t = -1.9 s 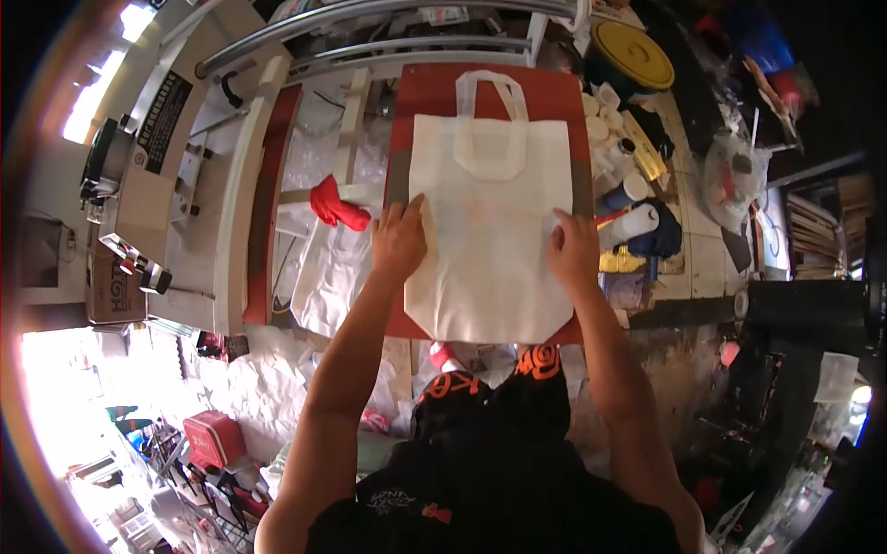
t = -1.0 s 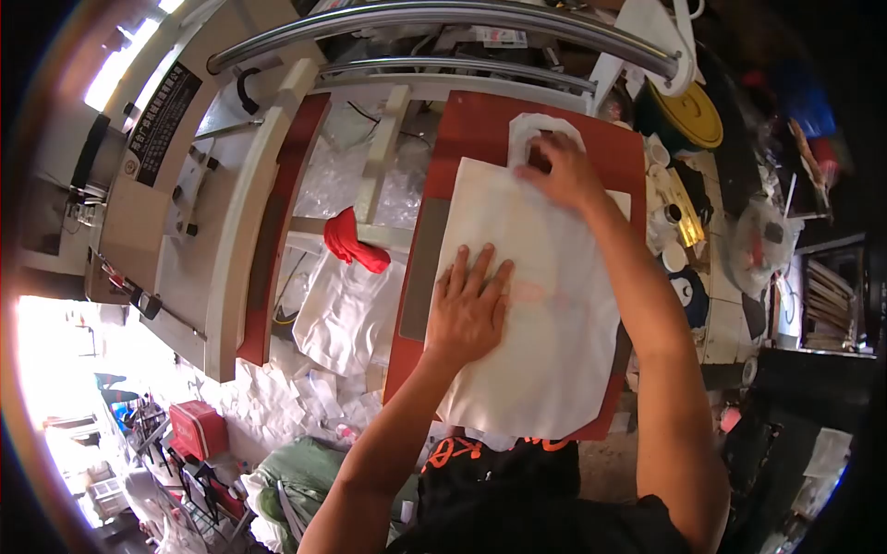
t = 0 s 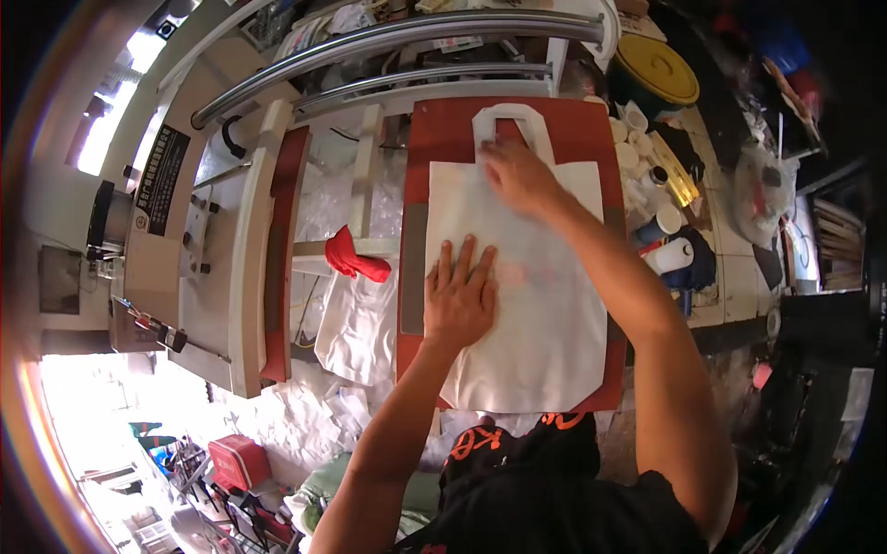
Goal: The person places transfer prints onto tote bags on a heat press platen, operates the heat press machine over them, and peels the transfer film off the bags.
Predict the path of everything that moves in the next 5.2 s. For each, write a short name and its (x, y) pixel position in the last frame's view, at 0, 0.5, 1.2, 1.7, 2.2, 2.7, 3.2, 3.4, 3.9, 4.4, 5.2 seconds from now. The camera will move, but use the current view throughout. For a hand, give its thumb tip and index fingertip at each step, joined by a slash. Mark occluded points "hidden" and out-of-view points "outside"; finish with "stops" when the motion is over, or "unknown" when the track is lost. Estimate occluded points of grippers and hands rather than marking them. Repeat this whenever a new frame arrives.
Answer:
left hand: (489, 279)/(490, 245) (490, 280)/(490, 245) (465, 333)/(459, 295) (488, 305)/(486, 264) (489, 305)/(487, 261) (488, 305)/(484, 262) (484, 308)/(478, 266) (484, 310)/(477, 266) (496, 309)/(485, 265) (450, 285)/(442, 248) (429, 349)/(419, 350)
right hand: (484, 169)/(483, 147) (529, 315)/(538, 271) (562, 332)/(575, 293) (504, 212)/(512, 187) (481, 133)/(510, 117) (528, 148)/(537, 137) (527, 133)/(532, 121) (529, 131)/(535, 118) (471, 202)/(471, 169) (575, 297)/(579, 258) (600, 354)/(610, 353)

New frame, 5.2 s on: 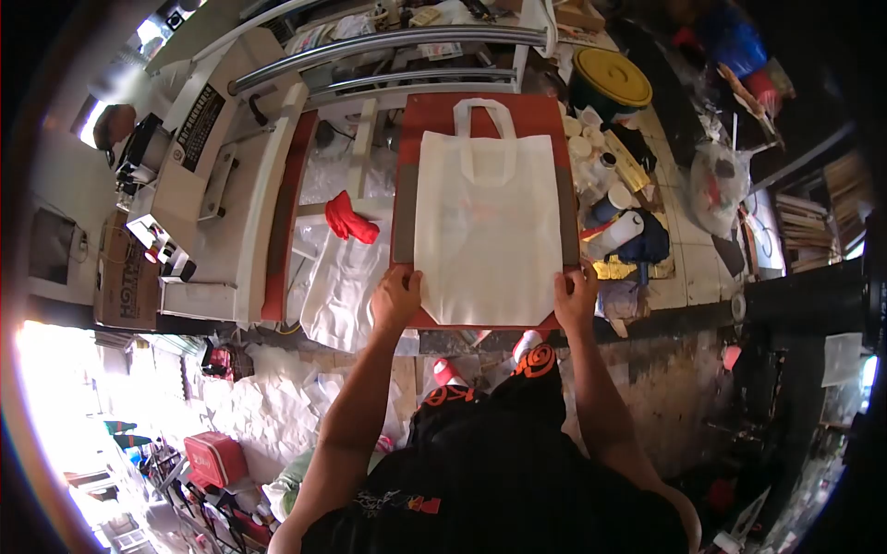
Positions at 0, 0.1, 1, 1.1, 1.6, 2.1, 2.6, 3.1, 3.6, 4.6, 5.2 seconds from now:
clear transfer film with DepED logo: hidden hidden (465, 295) (465, 295) (467, 293) (466, 294) (444, 379) (490, 283) (488, 210) stops
left hand: (417, 270)/(409, 275) (417, 270)/(408, 273) (404, 463)/(409, 470) (410, 470)/(414, 477) (406, 445)/(412, 450) (418, 453)/(423, 459) (426, 392)/(418, 379) (433, 265)/(429, 248) (442, 186)/(434, 178) (450, 226)/(453, 208) unknown
right hand: (559, 272)/(567, 272) (561, 271)/(569, 271) (474, 324)/(486, 310) (475, 322)/(489, 304) (472, 324)/(487, 308) (468, 322)/(482, 306) (465, 368)/(457, 366) (525, 261)/(526, 254) (526, 238)/(531, 210) (509, 167)/(502, 156) unknown

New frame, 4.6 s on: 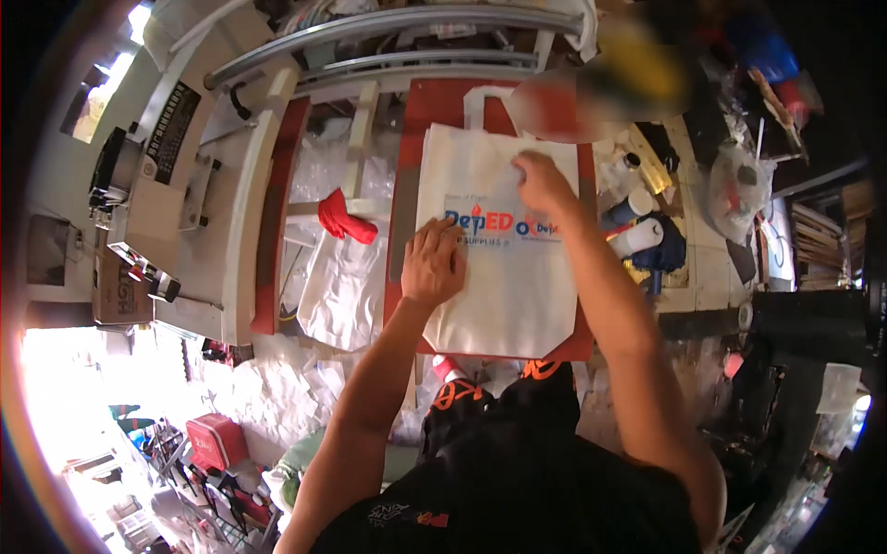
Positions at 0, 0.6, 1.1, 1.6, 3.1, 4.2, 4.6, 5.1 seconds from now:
sliding heat press head with control panel: (177, 201) (177, 201) (177, 201) (177, 201) (177, 201) (231, 216) (355, 210) (510, 201)

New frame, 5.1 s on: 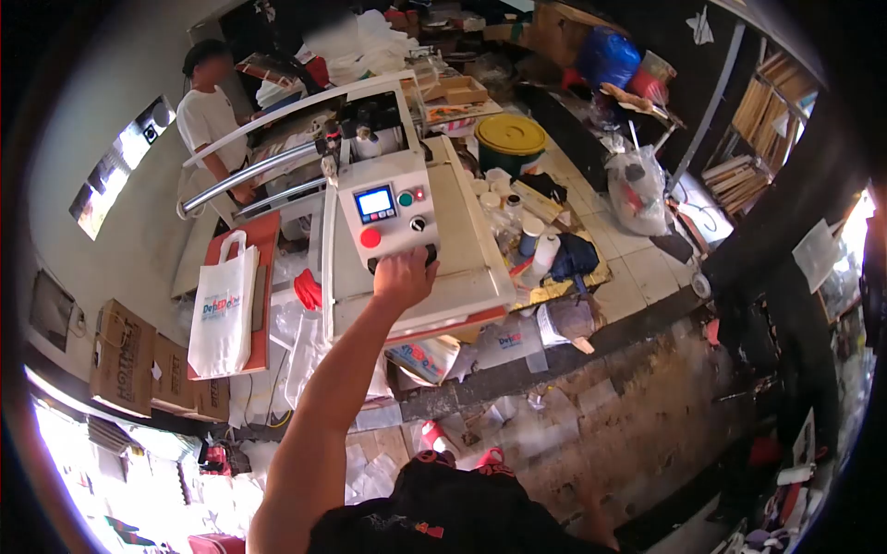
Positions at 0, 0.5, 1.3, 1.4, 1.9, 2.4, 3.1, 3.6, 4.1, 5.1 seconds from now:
sliding heat press head with control panel: (395, 208) (390, 204) (413, 207) stops
clear transfer film sheet: (222, 306) (222, 306) (222, 306) (222, 306) (222, 306) (236, 304) (241, 450) hidden hidden hidden
white tote bag: (305, 353) (305, 353) (305, 353) (305, 353) (305, 353) (305, 353) (305, 353) (305, 353) (270, 327) (167, 372)
left hand: (434, 262)/(418, 257) (435, 260)/(417, 253) (365, 450)/(364, 446) (320, 471)/(318, 473) (309, 499)/(306, 494) (238, 472)/(243, 475) (252, 475)/(252, 473) (252, 481)/(256, 484) (267, 520)/(270, 522) (268, 382)/(284, 391)
right hand: (577, 484)/(589, 478) (573, 478)/(580, 474) (478, 505)/(485, 509) (479, 484)/(488, 488) (242, 349)/(247, 348) (247, 283)/(251, 274) (241, 414)/(244, 412) (368, 392)/(377, 396) (351, 365)/(356, 369) (313, 357)/(315, 350)

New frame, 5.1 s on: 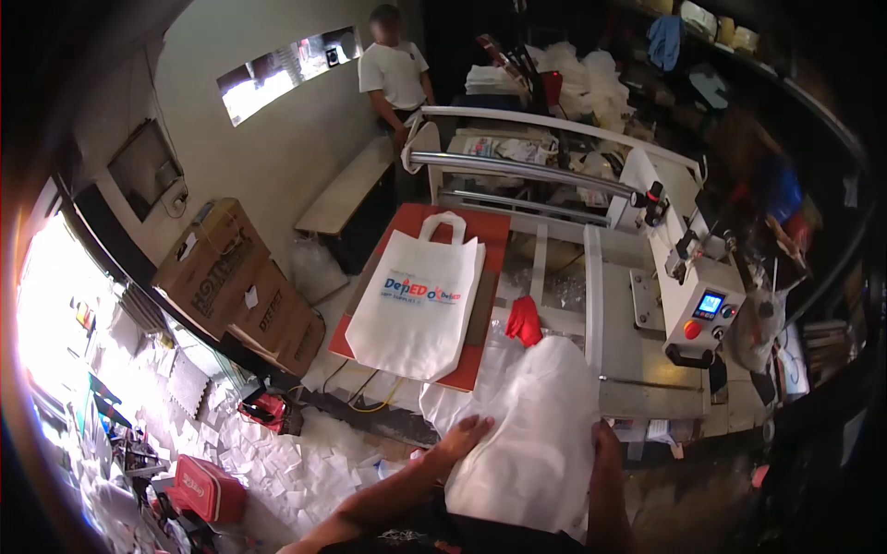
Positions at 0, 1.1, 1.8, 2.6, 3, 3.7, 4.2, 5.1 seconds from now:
white tote bag: (529, 436) (389, 332) (415, 304) (411, 297) (420, 304) stops
left hand: (490, 417)/(489, 426) (343, 272)/(335, 257) (370, 290)/(378, 279) (388, 282)/(391, 273) (403, 290)/(406, 269) stops
right hand: (594, 419)/(582, 408) (473, 289)/(483, 287) (464, 309)/(465, 301) (442, 293)/(442, 283) (422, 279)/(426, 262) (425, 241)/(439, 224) (427, 245)/(439, 222) (433, 229)/(456, 218)

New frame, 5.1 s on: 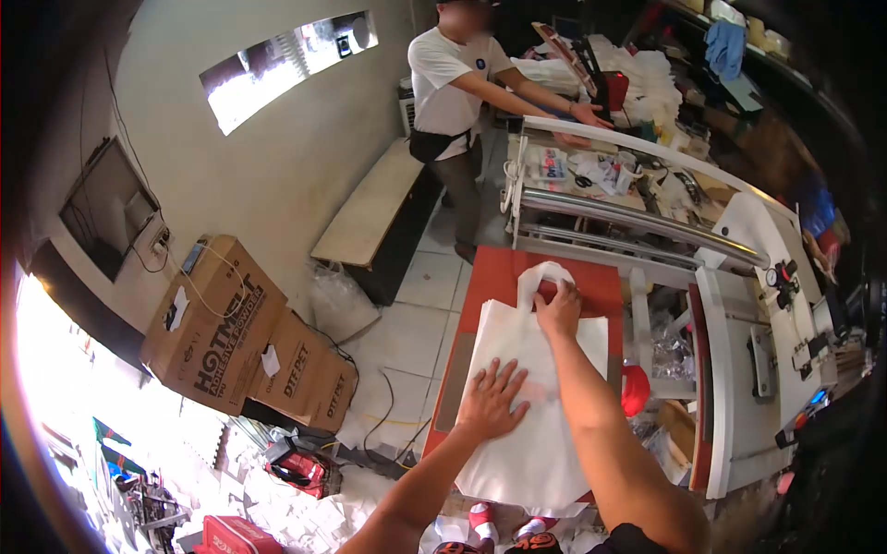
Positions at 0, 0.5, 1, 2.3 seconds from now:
right hand: (535, 293)/(563, 277) (519, 415)/(532, 382) (557, 424)/(576, 390) outside

